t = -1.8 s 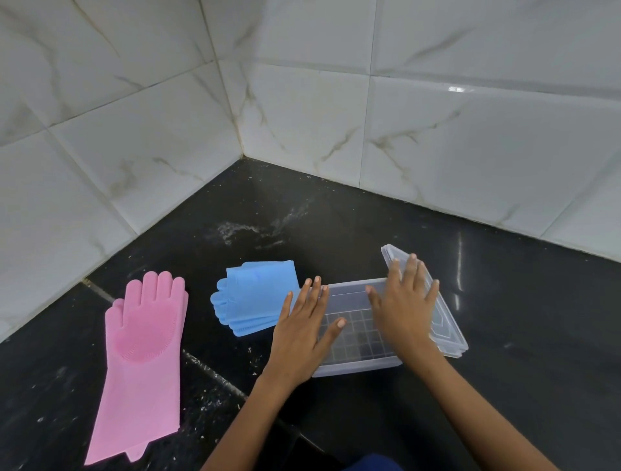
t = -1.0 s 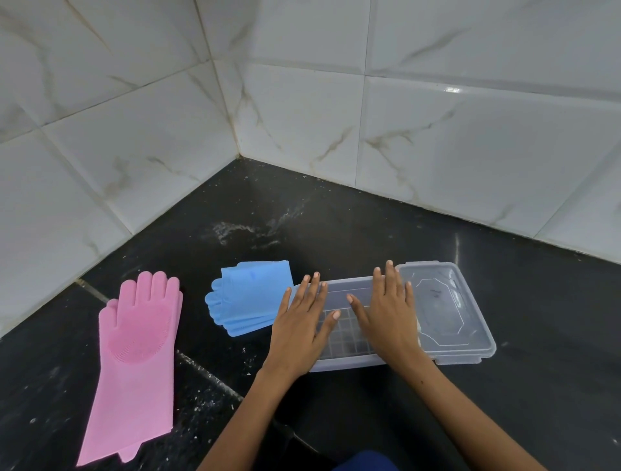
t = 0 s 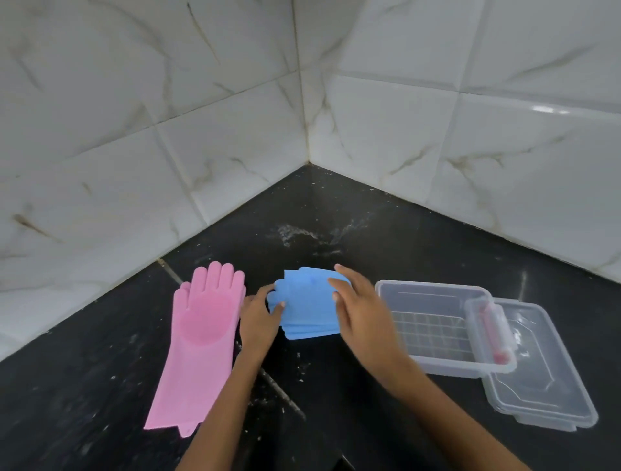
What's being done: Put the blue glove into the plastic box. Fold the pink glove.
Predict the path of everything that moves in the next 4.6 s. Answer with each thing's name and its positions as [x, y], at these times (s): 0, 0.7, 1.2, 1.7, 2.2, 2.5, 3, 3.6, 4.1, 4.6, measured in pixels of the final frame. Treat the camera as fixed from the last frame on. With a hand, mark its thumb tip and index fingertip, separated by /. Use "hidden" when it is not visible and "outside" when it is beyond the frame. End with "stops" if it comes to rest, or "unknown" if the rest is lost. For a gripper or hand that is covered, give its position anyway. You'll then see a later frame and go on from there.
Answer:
folded blue rubber glove: [309, 303] [304, 301] [335, 288] [434, 314] [427, 316] [427, 317] [430, 327] [421, 328] [432, 326] [432, 326]
pink rubber glove: hidden hidden hidden hidden hidden hidden hidden hidden [193, 346] [173, 361]
left hand: [283, 303]/[276, 286] [281, 310]/[274, 288] [299, 293]/[289, 261] [401, 317]/[389, 280] [405, 322]/[397, 285] [405, 314]/[403, 284] [412, 345]/[417, 306] [402, 314]/[408, 286] [232, 339]/[229, 322] [216, 342]/[216, 324]
right hand: [335, 294]/[331, 276] [332, 295]/[341, 274] [377, 276]/[375, 252] [481, 317]/[479, 291] [437, 322]/[433, 291] [416, 332]/[417, 297] [428, 346]/[423, 322] [435, 325]/[432, 327] [258, 341]/[256, 338] [228, 322]/[235, 319]

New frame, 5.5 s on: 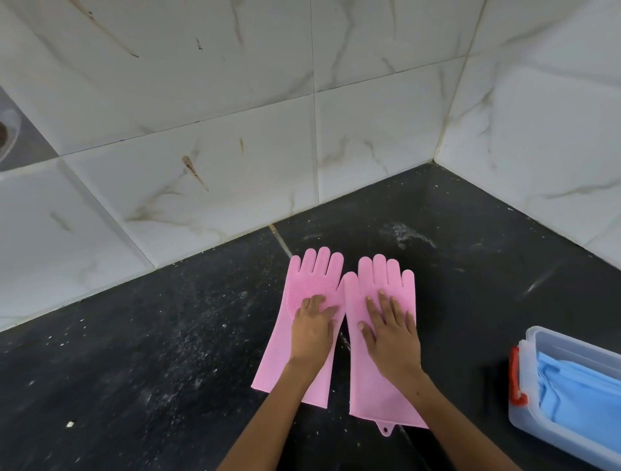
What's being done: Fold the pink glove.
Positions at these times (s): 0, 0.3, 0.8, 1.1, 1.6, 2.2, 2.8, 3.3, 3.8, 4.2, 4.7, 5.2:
pink rubber glove: [383, 342] [397, 340] [391, 341] [392, 340] [394, 340] [396, 340] [338, 338] [316, 336] [315, 329] [311, 330] [305, 334] [308, 339]
left hand: [330, 314]/[334, 297] [333, 320]/[329, 290] [335, 321]/[321, 297] [337, 321]/[332, 293] [352, 305]/[351, 289] [427, 304]/[419, 302] [317, 274]/[316, 278] [280, 296]/[279, 302] [287, 296]/[280, 302] [280, 302]/[275, 307] [273, 315]/[273, 311] [277, 329]/[279, 325]
right hand: [365, 321]/[372, 292] [386, 317]/[398, 299] [365, 319]/[371, 296] [368, 322]/[371, 297] [410, 330]/[414, 314] [428, 340]/[429, 338] [324, 316]/[326, 308] [344, 304]/[344, 291] [340, 296]/[339, 290] [336, 315]/[343, 309] [332, 322]/[337, 316] [334, 326]/[344, 317]

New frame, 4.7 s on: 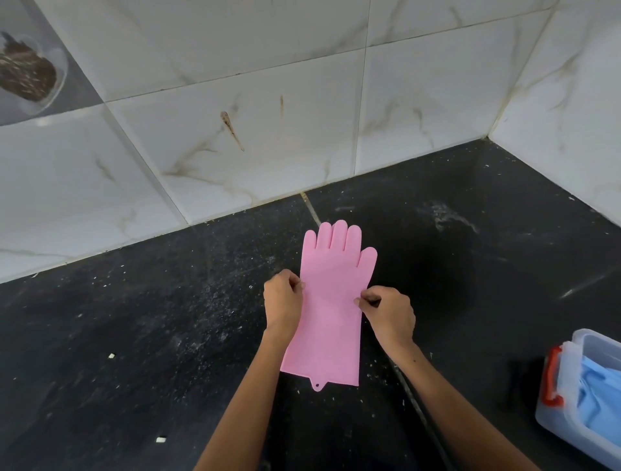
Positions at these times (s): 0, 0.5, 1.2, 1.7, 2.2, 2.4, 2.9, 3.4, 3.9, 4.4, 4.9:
pink rubber glove: [329, 305] [332, 311] [343, 335] [344, 335] [346, 319] [347, 283] [348, 286] [348, 296] [352, 296] stops
pink rubber glove: [328, 305] [330, 310] [343, 334] [345, 334] [346, 321] [347, 283] [348, 286] [348, 296] [352, 296] stops
left hand: [299, 283]/[299, 280] [301, 297]/[304, 293] [301, 338]/[320, 337] [308, 344]/[321, 332] [309, 320]/[320, 315] [310, 301]/[315, 303] [307, 297]/[307, 302] [313, 317]/[314, 323] [325, 280]/[318, 282] [343, 296]/[350, 270] [332, 287]/[345, 262]
right hand: [358, 297]/[363, 291] [359, 301]/[370, 294] [380, 343]/[370, 327] [385, 360]/[373, 341] [377, 330]/[372, 323] [377, 307]/[377, 307] [374, 310]/[375, 311] [355, 310]/[358, 284] [345, 305]/[353, 274] [348, 304]/[352, 288] [352, 329]/[349, 317]

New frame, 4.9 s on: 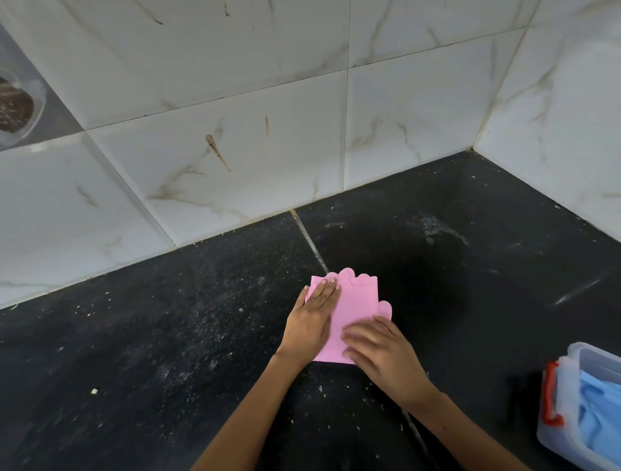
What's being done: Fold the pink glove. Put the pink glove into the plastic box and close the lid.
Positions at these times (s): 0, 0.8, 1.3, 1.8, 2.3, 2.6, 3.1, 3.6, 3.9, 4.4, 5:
pink rubber glove: [346, 317] [390, 332] [387, 325] [388, 328] [389, 323] [388, 322] [387, 323] [392, 324] [436, 332] outside outside
pink rubber glove: [346, 317] [390, 332] [387, 325] [388, 328] [389, 323] [388, 322] [387, 323] [392, 324] [436, 332] outside outside
left hand: [324, 308]/[336, 281] [373, 338]/[367, 336] [385, 321]/[394, 294] [362, 315]/[357, 279] [364, 327]/[354, 294] [363, 330]/[352, 298] [365, 330]/[354, 298] [367, 326]/[354, 292] [404, 328]/[392, 289] [617, 409]/[605, 345] outside/[620, 369]
right hand: [345, 351]/[343, 339] [438, 334]/[424, 315] [396, 323]/[406, 303] [415, 347]/[428, 320] [421, 329]/[425, 300] [420, 330]/[425, 302] [422, 331]/[427, 302] [427, 332]/[433, 300] [476, 341]/[483, 306] outside outside

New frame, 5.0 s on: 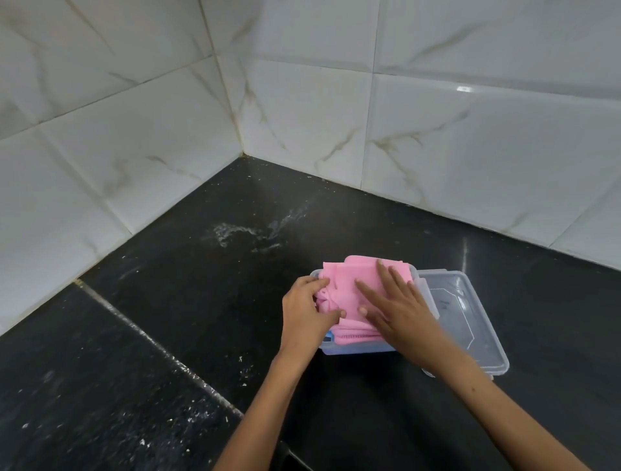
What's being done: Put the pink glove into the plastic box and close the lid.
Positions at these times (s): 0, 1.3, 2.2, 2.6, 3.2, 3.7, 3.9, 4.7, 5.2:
clear plastic lid: [459, 320] [459, 320] [459, 320] [459, 320] [445, 313] [440, 285] [394, 288] [364, 304] [367, 305]
left hand: [344, 311]/[327, 277] [351, 331]/[356, 288] [351, 299]/[368, 275] [439, 274]/[438, 269] [451, 270]/[446, 264] [437, 251]/[423, 245] [398, 261]/[377, 251] [367, 299]/[352, 268] [363, 299]/[354, 267]
right hand: [361, 305]/[357, 274] [364, 331]/[359, 303] [416, 303]/[397, 282] [424, 351]/[469, 313] [421, 330]/[463, 299] [453, 301]/[454, 263] [414, 322]/[408, 259] [377, 288]/[366, 269] [369, 287]/[364, 259]

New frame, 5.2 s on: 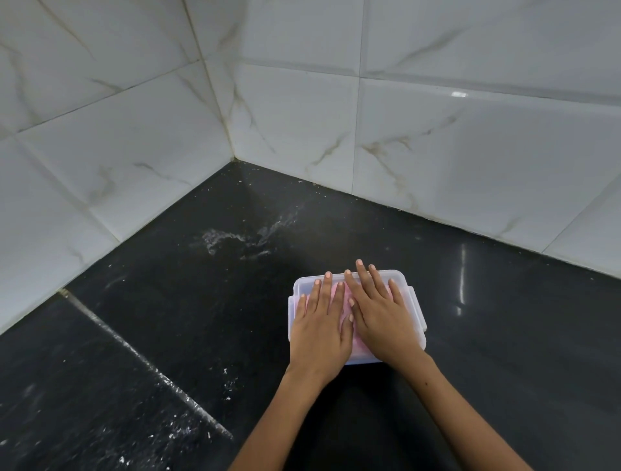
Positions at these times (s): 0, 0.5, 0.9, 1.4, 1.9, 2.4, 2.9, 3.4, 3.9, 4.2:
clear plastic lid: [356, 314] [349, 318] [355, 319] [355, 321] [353, 319] [343, 317] [340, 316] stops
left hand: [348, 310]/[339, 277] [385, 309]/[380, 275] [391, 306]/[389, 273] [392, 307]/[390, 273] [391, 309]/[390, 275] [326, 309]/[324, 275] [302, 314]/[296, 280] [292, 310]/[278, 281] [296, 296]/[275, 306] [283, 306]/[263, 292]
right hand: [354, 297]/[350, 268] [401, 303]/[401, 277] [405, 305]/[425, 293] [408, 309]/[427, 288] [403, 311]/[413, 285] [326, 303]/[329, 271] [313, 303]/[321, 269] [305, 301]/[306, 268] stops

